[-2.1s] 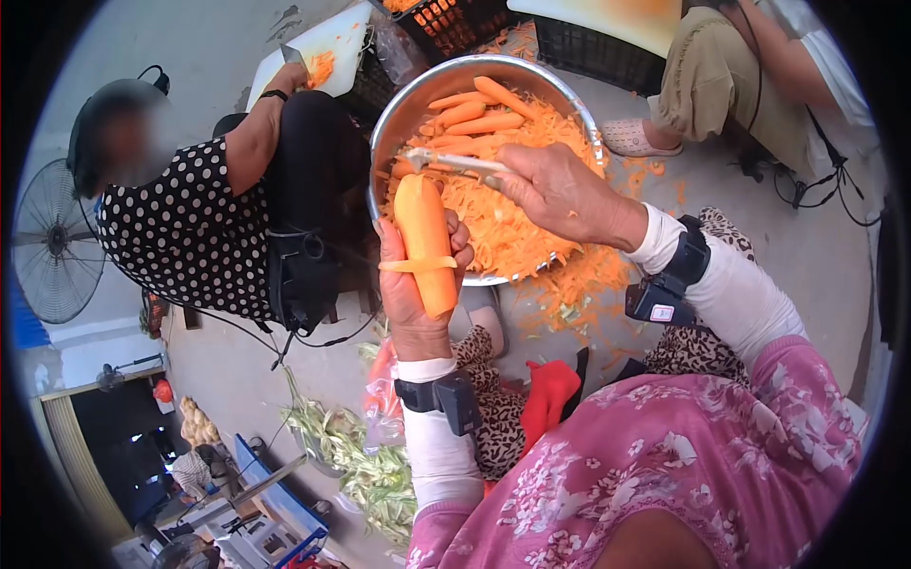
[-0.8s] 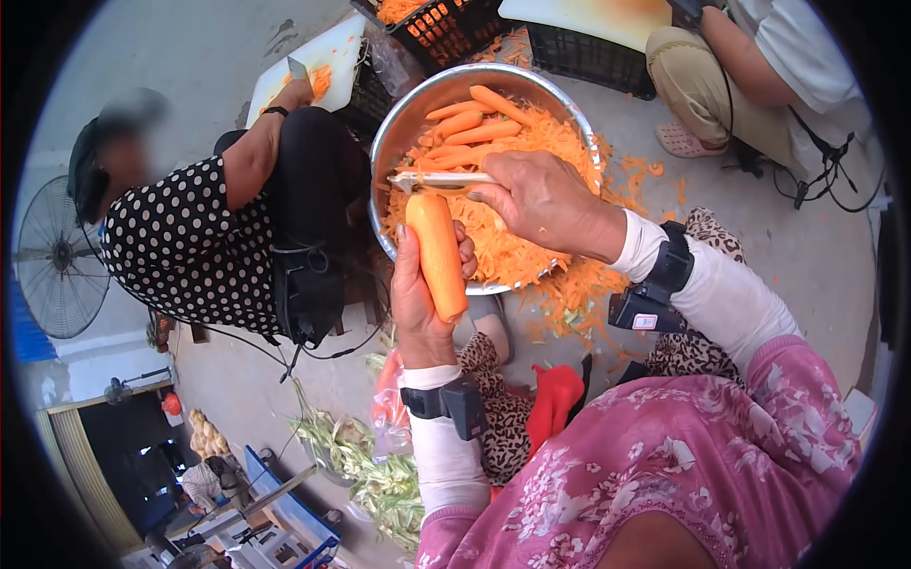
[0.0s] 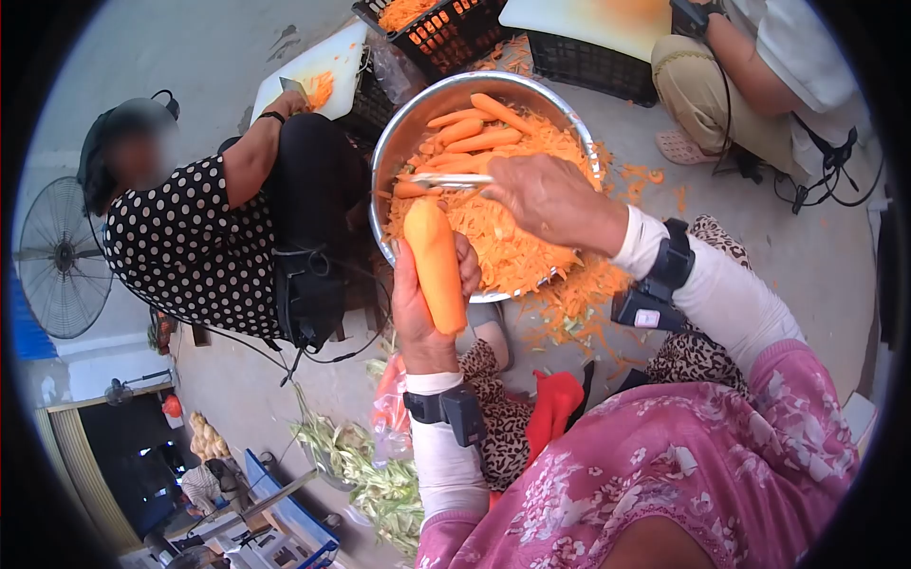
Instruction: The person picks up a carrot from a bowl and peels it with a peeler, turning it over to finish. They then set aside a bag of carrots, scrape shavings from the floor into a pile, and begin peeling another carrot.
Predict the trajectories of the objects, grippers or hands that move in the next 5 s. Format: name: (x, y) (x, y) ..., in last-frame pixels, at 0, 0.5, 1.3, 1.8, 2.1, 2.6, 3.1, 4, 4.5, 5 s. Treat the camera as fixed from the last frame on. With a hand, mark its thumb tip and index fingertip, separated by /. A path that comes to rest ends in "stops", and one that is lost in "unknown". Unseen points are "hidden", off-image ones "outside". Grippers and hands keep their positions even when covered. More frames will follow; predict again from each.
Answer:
white vegetable peeler: (458, 181) (453, 191) (445, 186) (458, 144) (450, 182) (453, 210) (497, 217) (518, 96) (502, 157) (480, 171)
large peeled carrot: (434, 266) (431, 260) (433, 258) (436, 257) (443, 259) (455, 246) (515, 242) (483, 129) stops
left hand: (391, 239)/(442, 210) (384, 233)/(437, 208) (384, 228)/(437, 206) (385, 228)/(440, 198) (389, 228)/(448, 220) (402, 226)/(412, 199) (375, 225)/(384, 222) (498, 253)/(493, 241) (514, 255)/(515, 249) (531, 277)/(533, 268)
right hand: (496, 198)/(510, 194) (493, 203)/(514, 200) (485, 189)/(505, 195) (490, 164)/(507, 166) (476, 218)/(491, 206) (454, 263)/(445, 226) (490, 235)/(494, 236) (517, 118)/(524, 110) (518, 159)/(528, 169) (492, 176)/(504, 176)

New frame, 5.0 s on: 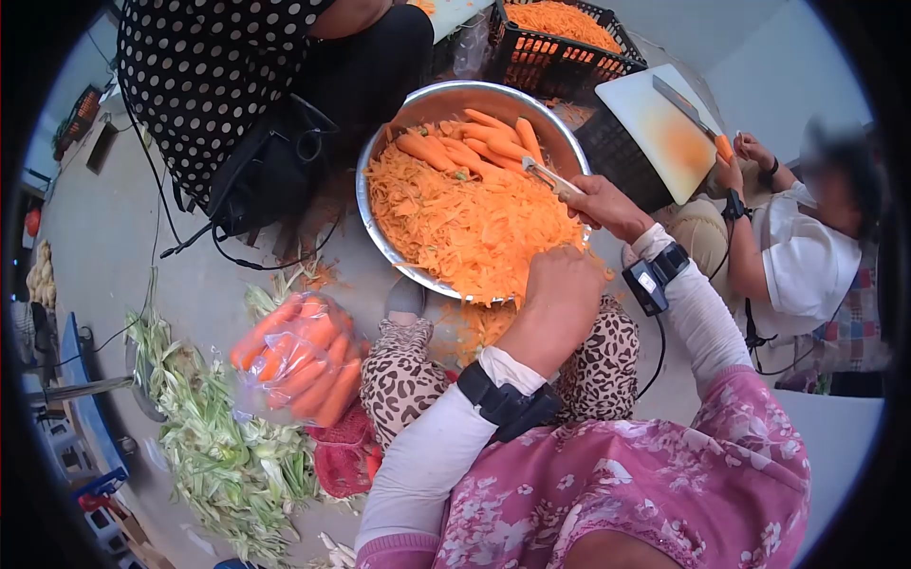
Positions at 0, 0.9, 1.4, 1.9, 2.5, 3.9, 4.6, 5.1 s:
white vegetable peeler: (554, 181) (503, 279) (482, 270) (547, 228) (582, 264) (599, 231) (558, 282) (596, 257)
large handful of carrot shavings: (481, 324) (481, 324) (481, 324) (481, 324) (504, 335) (506, 333) (522, 327) (506, 334)
left hand: (580, 287)/(580, 281) (578, 303)/(581, 274) (580, 314)/(594, 281) (525, 350)/(530, 330) (477, 369)/(452, 331) (484, 312)/(469, 306) (510, 315)/(495, 310) (495, 312)/(484, 308)
right hand: (564, 191)/(565, 198) (520, 287)/(514, 284) (504, 276)/(502, 271) (559, 242)/(556, 237) (591, 279)/(585, 274) (589, 246)/(586, 245) (552, 272)/(548, 272) (604, 275)/(599, 263)

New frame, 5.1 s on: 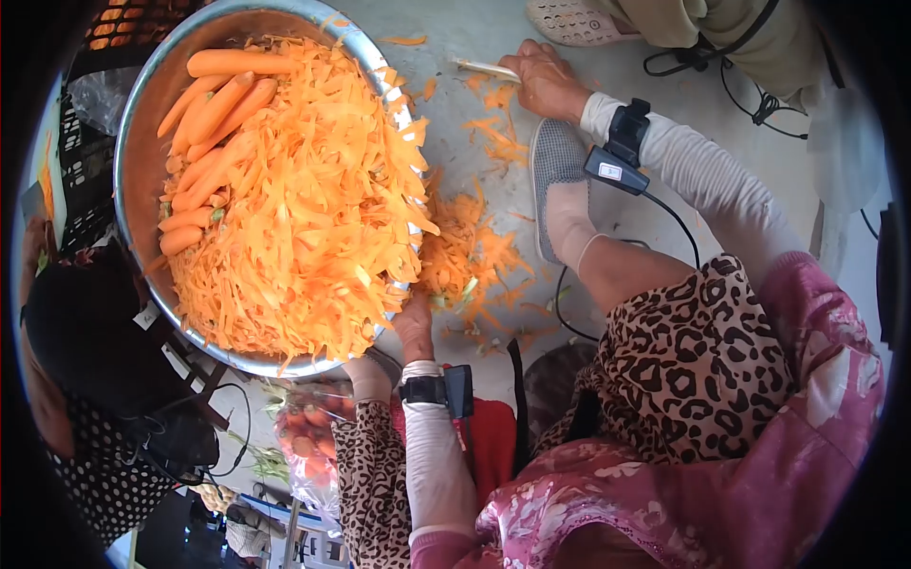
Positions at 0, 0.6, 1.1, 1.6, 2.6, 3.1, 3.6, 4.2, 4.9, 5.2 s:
white vegetable peeler: (487, 68) (459, 182) (436, 284) (275, 391) (513, 280) (472, 258) (469, 156) (469, 278) (461, 168) (465, 183)
large handful of carrot shavings: (463, 249) (464, 253) (476, 280) (313, 368) (317, 319) (317, 319) (317, 319) hidden hidden hidden
small handful of carrot shavings: hidden hidden hidden hidden (488, 260) (461, 269) (454, 259) (452, 264) (463, 256) (471, 256)
left hand: (413, 275)/(403, 270) (459, 301)/(404, 278) (488, 293)/(453, 274) (328, 393)/(280, 380) (316, 363)/(268, 348) (414, 338)/(382, 320) (480, 307)/(459, 278) (457, 302)/(435, 296) (467, 286)/(437, 265) (485, 306)/(433, 289)
right hand: (525, 85)/(502, 72) (458, 212)/(440, 203) (473, 288)/(455, 286) (328, 372)/(305, 371) (528, 257)/(527, 247) (496, 232)/(486, 236) (508, 157)/(478, 151) (494, 253)/(483, 255) (492, 168)/(468, 165) (504, 178)/(477, 178)

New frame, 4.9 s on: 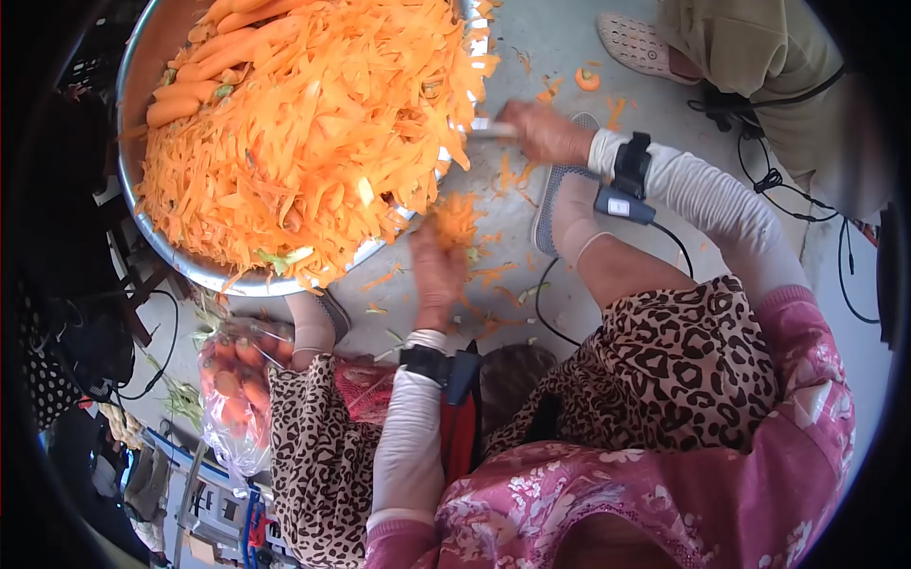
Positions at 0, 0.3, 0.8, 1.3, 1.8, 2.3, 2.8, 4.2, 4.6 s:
white vegetable peeler: (491, 129) (492, 144) (454, 218) (478, 251) (355, 92) (319, 231) (309, 218) hidden (58, 404)
small handful of carrot shavings: (455, 220) (464, 222) (473, 221) (494, 245) (351, 181) hidden hidden hidden hidden
left hand: (453, 250)/(429, 219) (465, 277)/(418, 243) (475, 240)/(445, 208) (515, 248)/(474, 219) (313, 237)/(270, 203) (439, 414)/(425, 356) (475, 433)/(473, 367) (244, 558)/(219, 528) (287, 532)/(282, 507)
right hand: (521, 139)/(499, 129) (532, 151)/(505, 142) (490, 212)/(464, 210) (541, 244)/(495, 248) (456, 89)/(422, 81) (374, 210)/(369, 205) (358, 196)/(342, 189) (111, 505)/(102, 483) (137, 464)/(128, 439)

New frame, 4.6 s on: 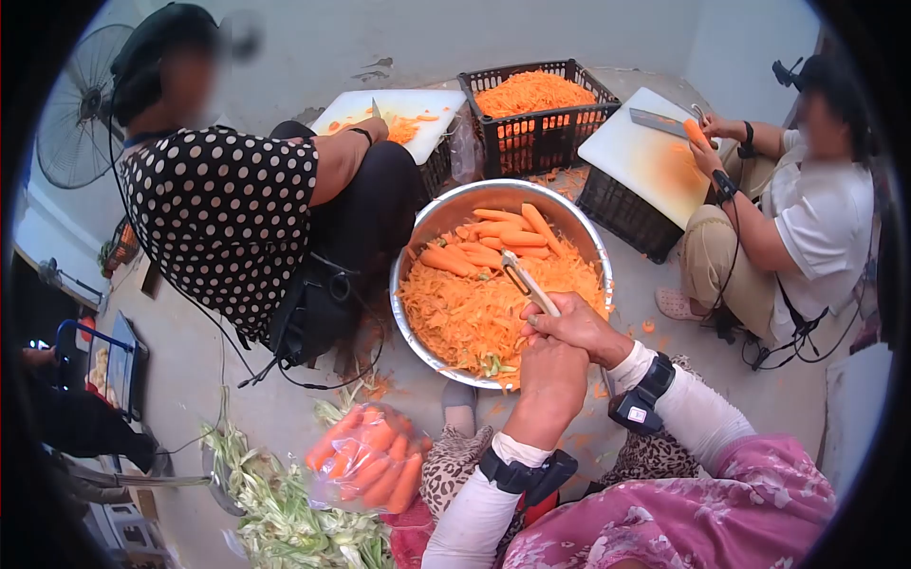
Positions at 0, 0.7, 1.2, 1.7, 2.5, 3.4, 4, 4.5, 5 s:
white vegetable peeler: (530, 284) (532, 299) (526, 308) (524, 303) (499, 298) (492, 309) (482, 317) (478, 321) (473, 327)
left hand: (569, 366)/(566, 363) (580, 368)/(579, 369) (582, 376)/(576, 373) (575, 374)/(572, 367) (526, 454)/(522, 424) (380, 473)/(362, 471) (340, 458)/(331, 452) (429, 448)/(425, 441) (397, 461)/(388, 459)
right hand: (531, 321)/(525, 318) (568, 319)/(563, 315) (564, 327)/(565, 323) (556, 322)/(556, 319) (525, 325)/(524, 322) (517, 332)/(519, 327) (515, 339)/(515, 333) (508, 340)/(506, 336) (504, 346)/(501, 340)

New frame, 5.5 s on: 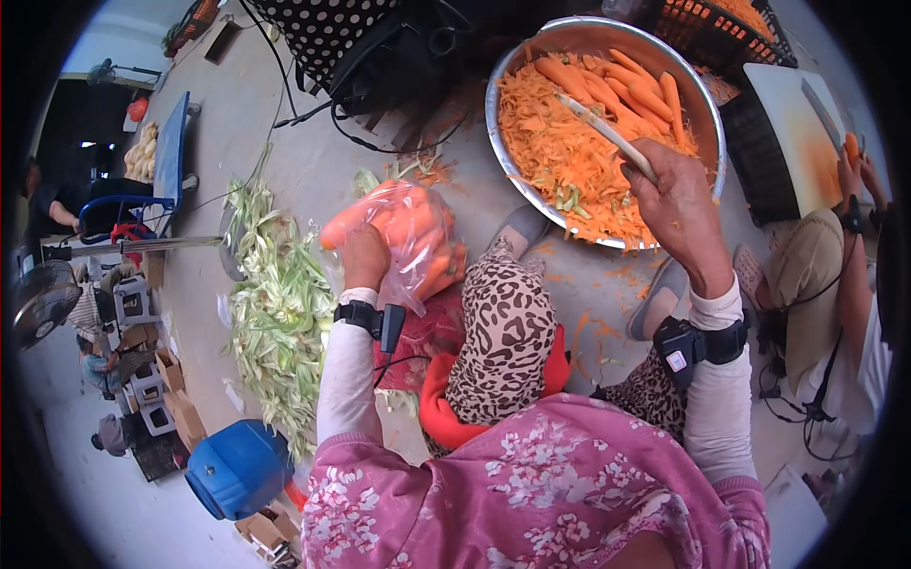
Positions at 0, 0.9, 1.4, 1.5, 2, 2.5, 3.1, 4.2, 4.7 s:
white vegetable peeler: (608, 132) (598, 147) (590, 149) (589, 150) (583, 152) (579, 156) (575, 160) (572, 173) (581, 172)
clear plastic bag of carrots: (394, 239) (404, 226) (410, 230) (411, 231) (418, 237) (403, 234) (400, 240) stops
left hand: (376, 240)/(373, 240) (384, 203)/(365, 204) unknown
right hand: (636, 175)/(634, 169) (632, 195)/(636, 185) unknown

